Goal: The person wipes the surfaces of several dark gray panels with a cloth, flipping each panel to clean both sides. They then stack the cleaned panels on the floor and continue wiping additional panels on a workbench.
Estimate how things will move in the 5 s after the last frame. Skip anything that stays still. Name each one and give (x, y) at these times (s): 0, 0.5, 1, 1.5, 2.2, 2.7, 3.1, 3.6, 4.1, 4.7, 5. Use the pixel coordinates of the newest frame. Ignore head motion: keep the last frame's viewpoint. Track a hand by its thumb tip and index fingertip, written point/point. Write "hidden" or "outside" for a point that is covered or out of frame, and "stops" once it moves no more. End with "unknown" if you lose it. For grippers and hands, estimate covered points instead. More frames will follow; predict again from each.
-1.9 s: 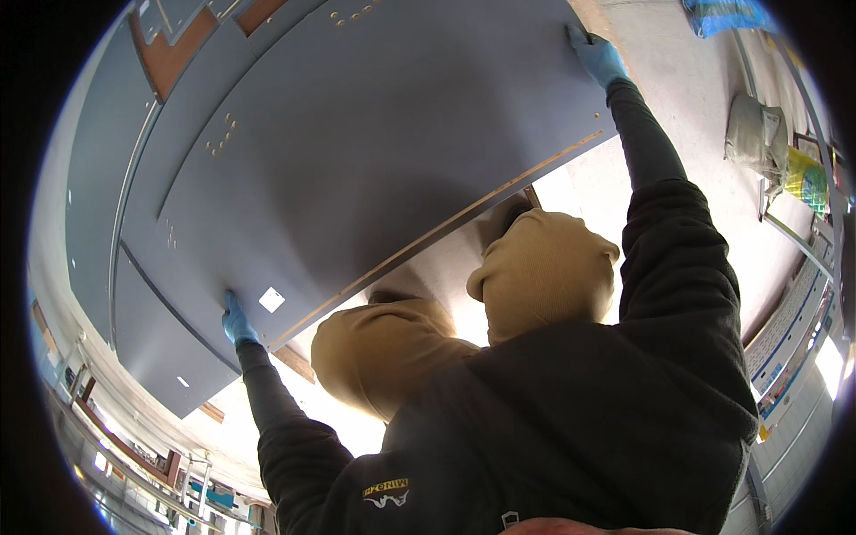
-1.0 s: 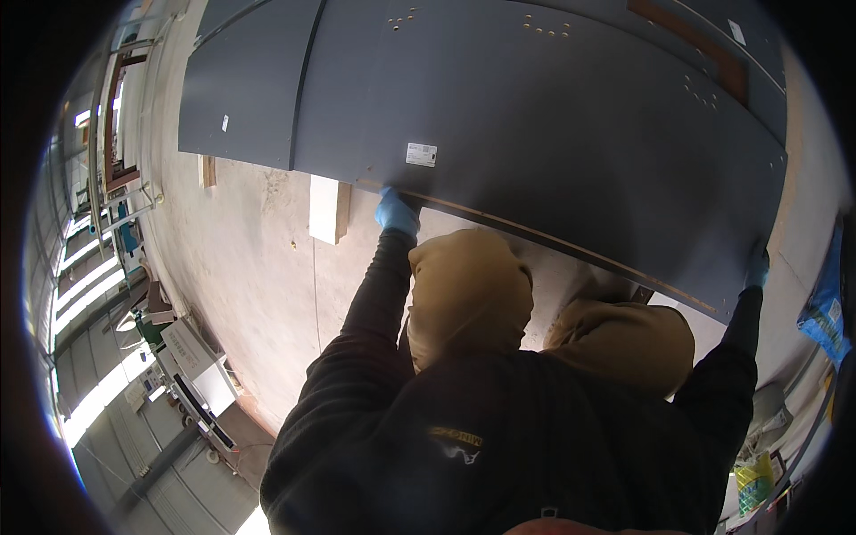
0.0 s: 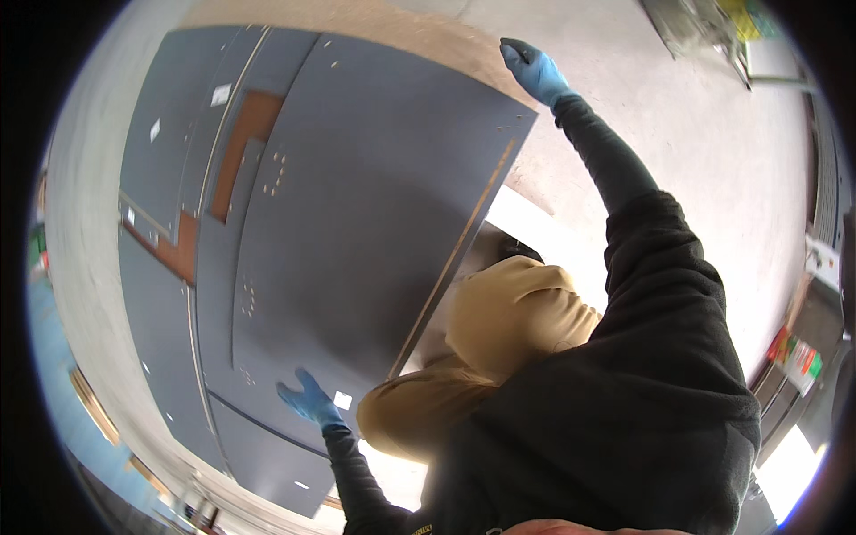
large gray panel with drilled holes and edge groove: (368, 207) (361, 212) (355, 218) (372, 241) (368, 243) (352, 237) (349, 250) (356, 227) (362, 233) (358, 229) (355, 230)
left hand: (302, 370)/(281, 384) (464, 223)/(419, 181) (365, 245)/(323, 235) (325, 406)/(336, 418) (322, 404)/(339, 415) (326, 402)/(337, 407) (344, 425)/(353, 426) (364, 418)/(369, 408) (367, 418)/(366, 407) stops
right hand: (502, 51)/(505, 44) (529, 124)/(534, 118) (525, 105)/(529, 96) (497, 91)/(503, 85) (499, 92)/(504, 86) (503, 90)/(508, 83) (515, 74)/(523, 61) (487, 61)/(492, 44) (486, 70)/(491, 55) (477, 78)/(483, 58) (475, 79)/(483, 60)

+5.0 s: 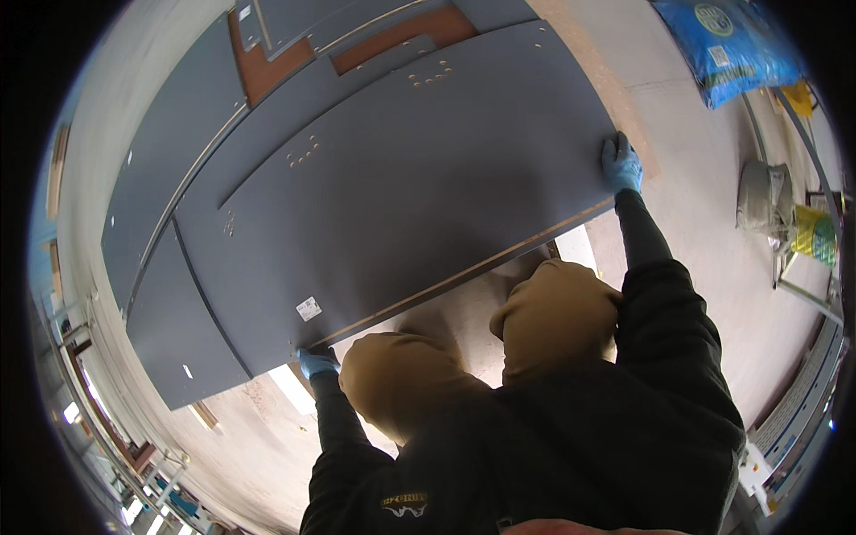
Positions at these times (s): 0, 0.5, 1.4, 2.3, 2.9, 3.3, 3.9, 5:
large gray panel with drilled holes and edge groove: (415, 181) (417, 187) (403, 158) (403, 158) (403, 158) (403, 158) (403, 158) (438, 135)
left hand: (296, 345)/(306, 332) (273, 344)/(280, 352) (408, 419)/(395, 390) (515, 461)/(505, 409) (616, 212)/(612, 175) (614, 197)/(628, 166) (615, 202)/(627, 175) (615, 201)/(625, 180)
right hand: (608, 141)/(620, 133) (653, 166)/(660, 146) (574, 410)/(570, 404) (677, 415)/(675, 408) (642, 249)/(625, 247) (602, 222)/(593, 217) (624, 200)/(614, 197) (620, 193)/(610, 192)

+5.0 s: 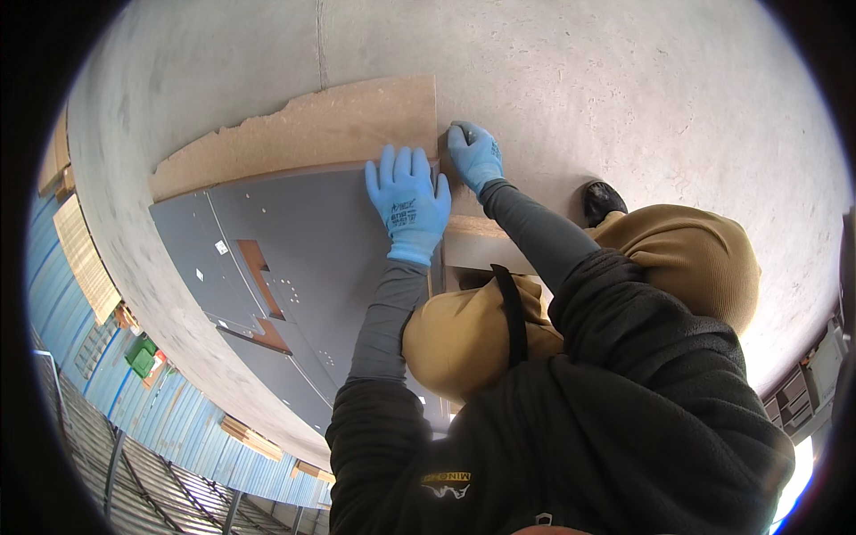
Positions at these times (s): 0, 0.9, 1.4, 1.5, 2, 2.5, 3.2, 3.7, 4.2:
right hand: (452, 129)/(453, 127) (451, 130)/(448, 132) (451, 131)/(448, 133) (450, 132)/(449, 133) (449, 132)/(450, 131) (448, 133)/(449, 132) (451, 133)/(449, 132) (437, 94)/(440, 76) (304, 179)/(305, 164)

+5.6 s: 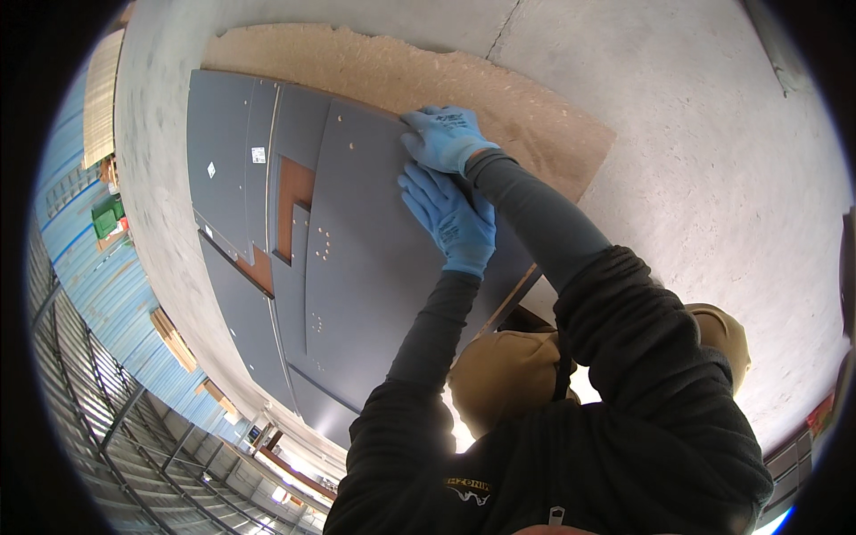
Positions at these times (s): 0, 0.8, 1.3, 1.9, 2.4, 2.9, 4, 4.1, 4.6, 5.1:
large gray panel with drilled holes and edge groove: (377, 267) (395, 278) (395, 278) (417, 269) (419, 265) (424, 268) (376, 309) stops
left hand: (485, 186)/(427, 162) (477, 182)/(421, 164) (397, 272)/(365, 286) (419, 383)/(425, 372) (427, 384)/(432, 375) (423, 382)/(424, 372) (440, 417)/(429, 399) (512, 453)/(474, 416) (533, 481)/(511, 458) (449, 533)/(454, 516)
right hand: (406, 137)/(407, 118) (451, 106)/(450, 88) (505, 121)/(497, 97) (499, 110)/(490, 93) (496, 114)/(487, 97) (497, 114)/(489, 96) (563, 104)/(556, 85) (609, 113)/(603, 91) (677, 416)/(682, 376) (738, 481)/(745, 434)

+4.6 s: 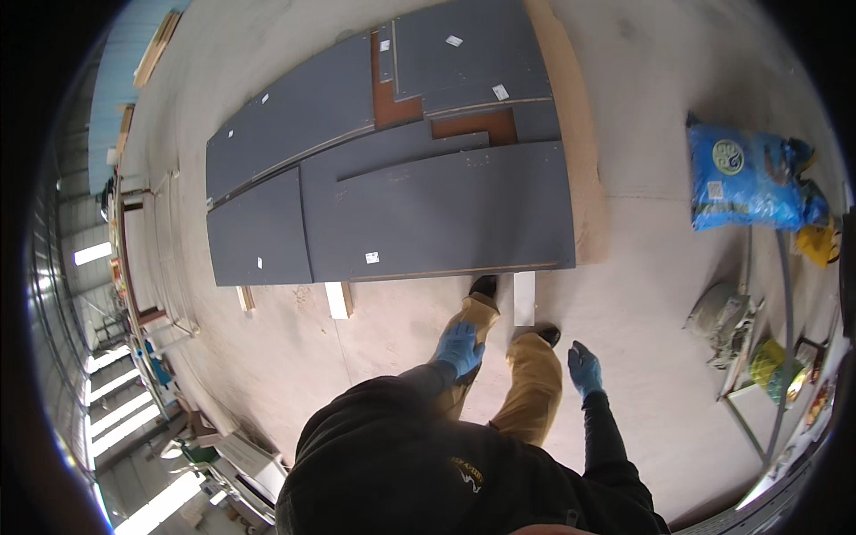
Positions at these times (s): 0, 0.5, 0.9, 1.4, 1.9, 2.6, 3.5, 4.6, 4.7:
left hand: (482, 349)/(474, 332) (435, 344)/(426, 342) (488, 330)/(479, 334) (648, 293)/(617, 304) (619, 233)/(615, 222) (748, 133)/(737, 133) (772, 140)/(762, 143) (770, 215)/(752, 218) (761, 215)/(744, 217)
right hand: (573, 350)/(576, 342) (605, 363)/(606, 355) (651, 361)/(647, 353) (710, 406)/(700, 406) (746, 351)/(736, 350) (808, 380)/(808, 380) (778, 433)/(775, 436) (831, 380)/(826, 386) (836, 363)/(831, 368)

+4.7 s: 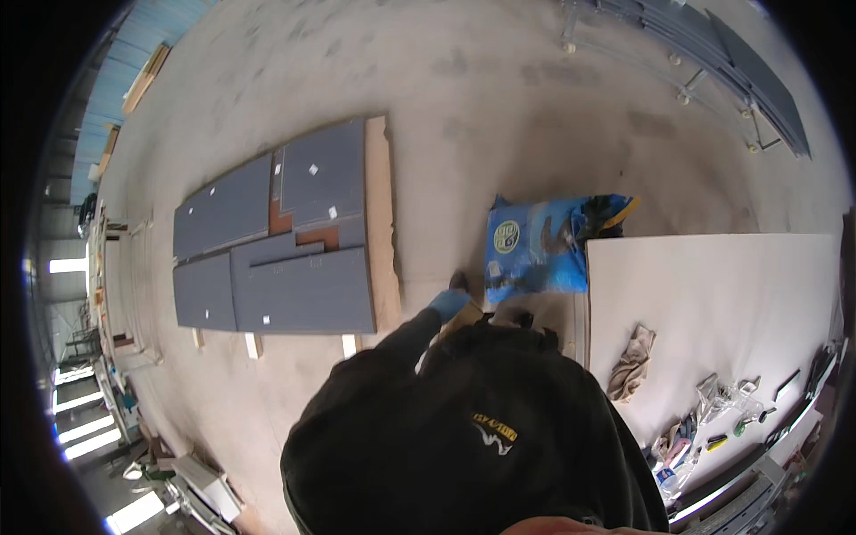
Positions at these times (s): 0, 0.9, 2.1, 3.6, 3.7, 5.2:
left hand: (469, 299)/(462, 300) (389, 299)/(394, 309) (408, 77)/(408, 84) outside outside outside
right hand: (658, 429)/(652, 433) (560, 190)/(561, 195) (549, 33)/(549, 38) outside outside (587, 2)/(584, 10)

